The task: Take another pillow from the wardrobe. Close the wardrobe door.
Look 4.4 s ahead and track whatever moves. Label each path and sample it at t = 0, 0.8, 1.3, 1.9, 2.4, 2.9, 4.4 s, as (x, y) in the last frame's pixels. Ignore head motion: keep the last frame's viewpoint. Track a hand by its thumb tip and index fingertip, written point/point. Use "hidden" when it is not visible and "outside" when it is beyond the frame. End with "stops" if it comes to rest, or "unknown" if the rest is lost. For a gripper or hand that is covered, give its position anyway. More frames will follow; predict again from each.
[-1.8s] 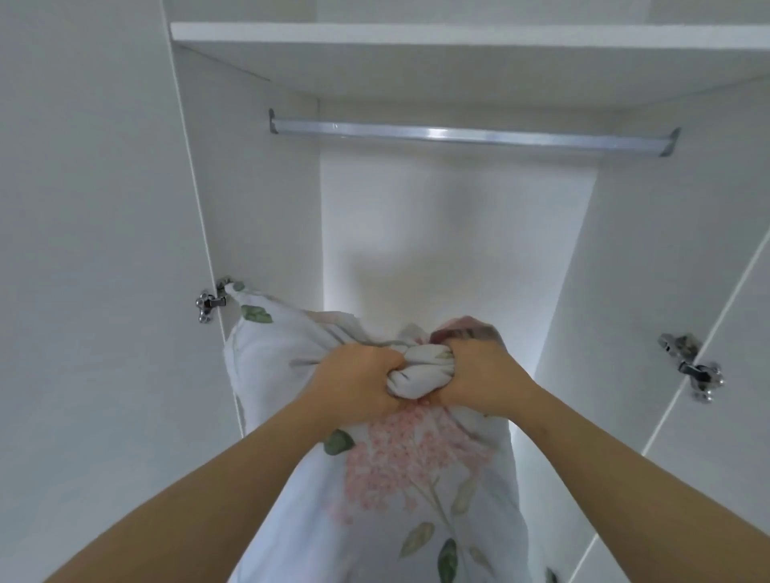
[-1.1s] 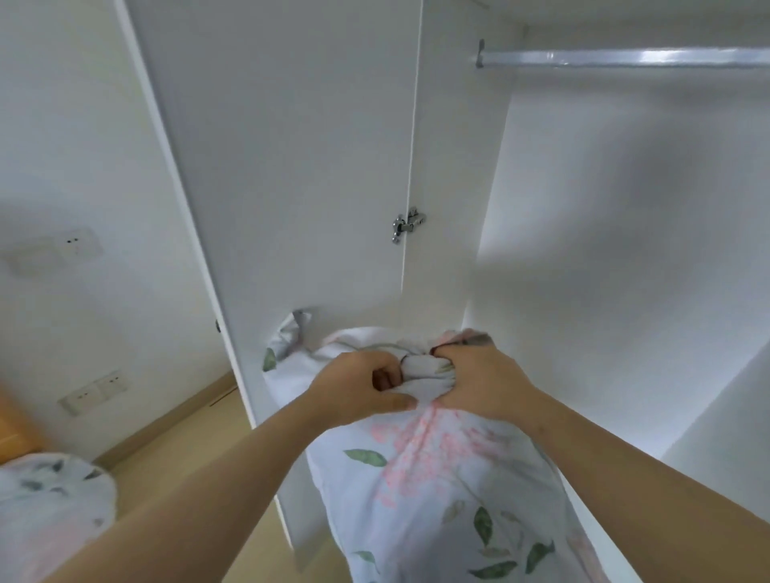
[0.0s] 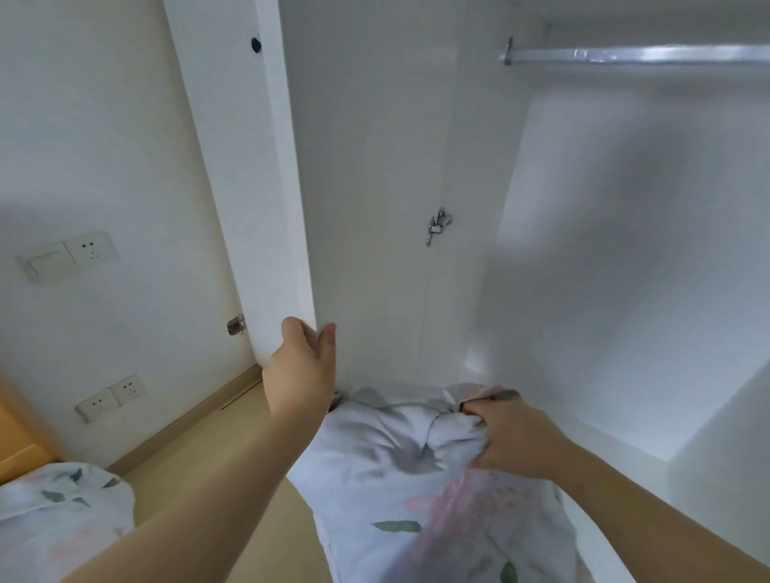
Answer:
floral pillow: (439, 511) outside (708, 568) (676, 507) (680, 512) (709, 553) outside
white wardrobe door with black knob: (367, 228) (543, 231) (583, 209) (592, 200) (626, 162) stops
left hand: (324, 318)/(309, 342) (613, 348)/(591, 286) (689, 341)/(638, 275) (669, 312)/(610, 269) (679, 471)/(720, 404) (764, 501)/(745, 483) outside
right hand: (452, 451)/(474, 440) (750, 580)/(743, 556) (739, 533)/(739, 510) (713, 482)/(716, 462) (710, 489)/(729, 478) outside unknown

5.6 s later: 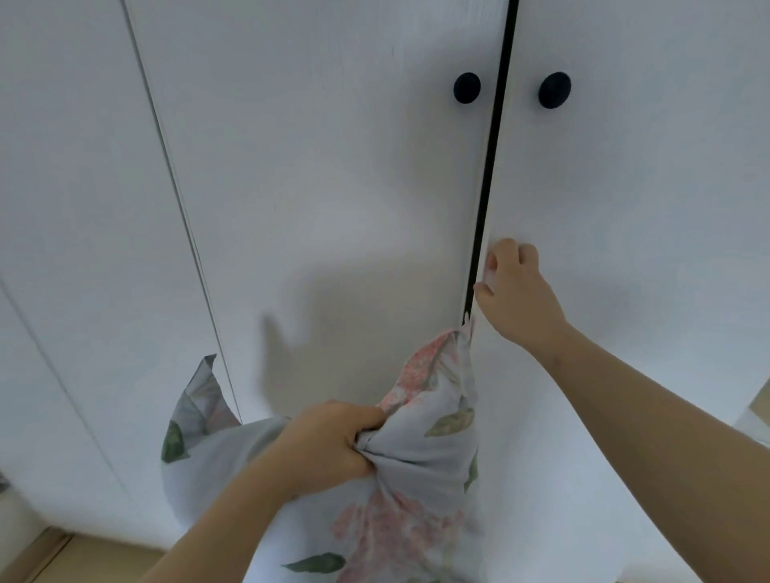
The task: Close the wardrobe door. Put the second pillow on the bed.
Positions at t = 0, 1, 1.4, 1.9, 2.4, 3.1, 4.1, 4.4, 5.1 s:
floral pillow: (361, 517) (385, 510) (423, 545) outside outside outside hidden hidden hidden
white wardrobe door with black knob: (614, 252) (565, 331) (565, 331) (565, 331) (565, 331) hidden hidden hidden hidden
left hand: (374, 458)/(380, 435) (407, 451)/(407, 436) (449, 482)/(451, 460) outside/(544, 576) outside outside unknown
right hand: (484, 277)/(492, 261) (460, 328)/(452, 301) (481, 536)/(474, 460) outside outside unknown

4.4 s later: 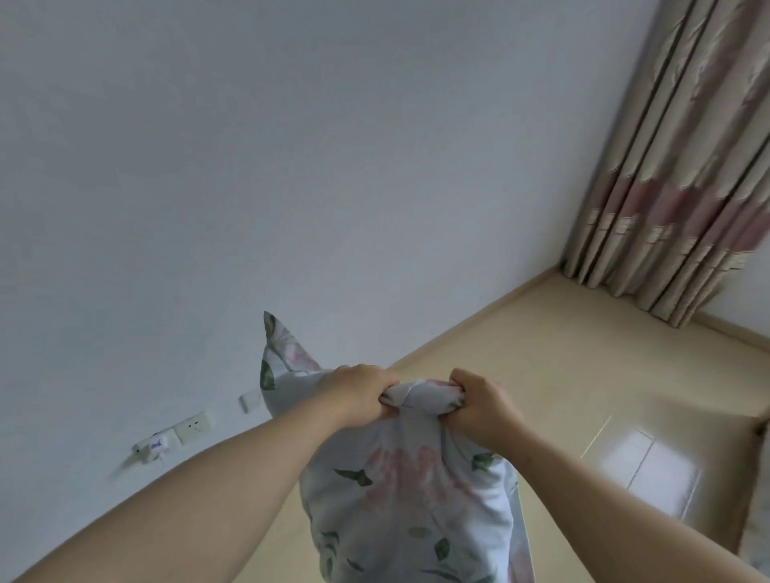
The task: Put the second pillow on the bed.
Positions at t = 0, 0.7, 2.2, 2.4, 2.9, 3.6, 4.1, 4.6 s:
floral pillow: (409, 487) (530, 304) (755, 225) outside outside outside outside outside
left hand: (399, 408)/(384, 400) (534, 275)/(531, 269) (761, 213)/(755, 204) outside outside outside outside outside
right hand: (452, 411)/(463, 405) (565, 284)/(571, 277) outside outside outside outside outside outside

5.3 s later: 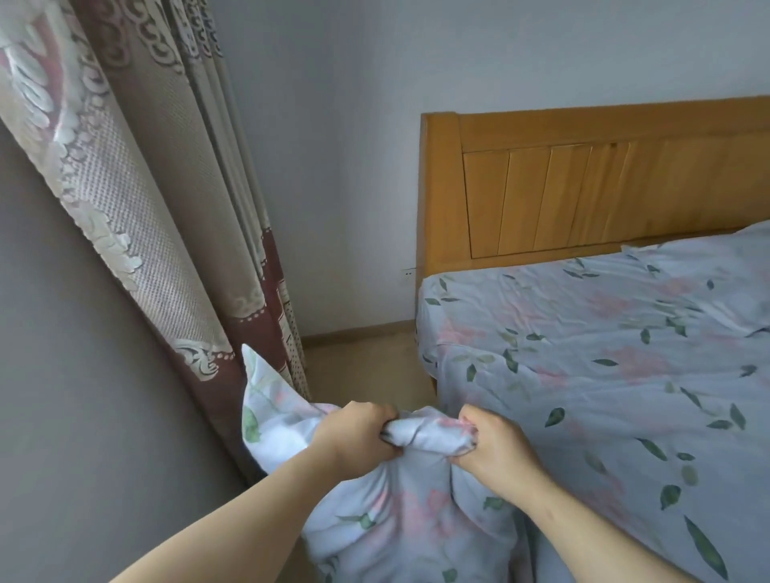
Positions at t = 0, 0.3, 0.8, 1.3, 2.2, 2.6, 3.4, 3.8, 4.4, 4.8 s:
floral pillow: (409, 511) (406, 414) (431, 313) (481, 240) (507, 320) (505, 308) (494, 296) (494, 296) (496, 294) (494, 286)
left hand: (400, 439)/(392, 423) (415, 326)/(402, 316) (459, 207)/(454, 195) (519, 113)/(509, 103) (507, 249)/(507, 226) (490, 212)/(490, 218) (486, 227)/(484, 212) (486, 265)/(503, 250) (483, 272)/(485, 272) (484, 264)/(481, 263)
right hand: (453, 449)/(479, 443) (457, 337)/(474, 324) (490, 219)/(507, 208) (550, 118)/(563, 109) (569, 237)/(574, 237) (548, 206)/(580, 184) (519, 247)/(539, 241) (504, 288)/(528, 291) (505, 310)/(509, 310) (509, 303)/(509, 301)

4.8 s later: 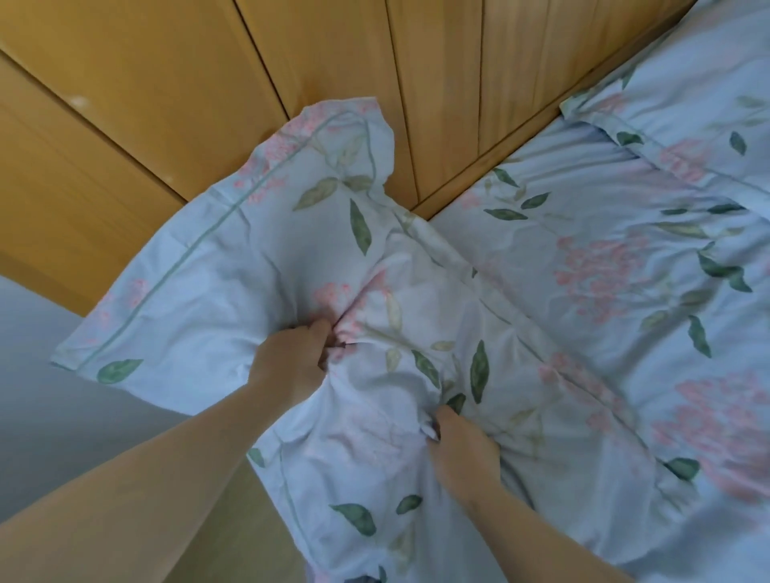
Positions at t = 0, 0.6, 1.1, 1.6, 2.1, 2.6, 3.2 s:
floral pillow: (379, 361) (413, 358) (498, 317) (502, 268) (506, 291) (500, 318) (500, 318)
left hand: (333, 344)/(324, 339) (399, 308)/(383, 286) (497, 284)/(482, 263) (522, 257)/(509, 240) (493, 326)/(494, 321) (459, 412)/(441, 365) (424, 576)/(423, 529)
right hand: (435, 427)/(433, 427) (590, 292)/(575, 294) (643, 199)/(622, 207) (627, 162)/(611, 166) (562, 293)/(588, 263) (531, 406)/(574, 380) (512, 576)/(527, 526)

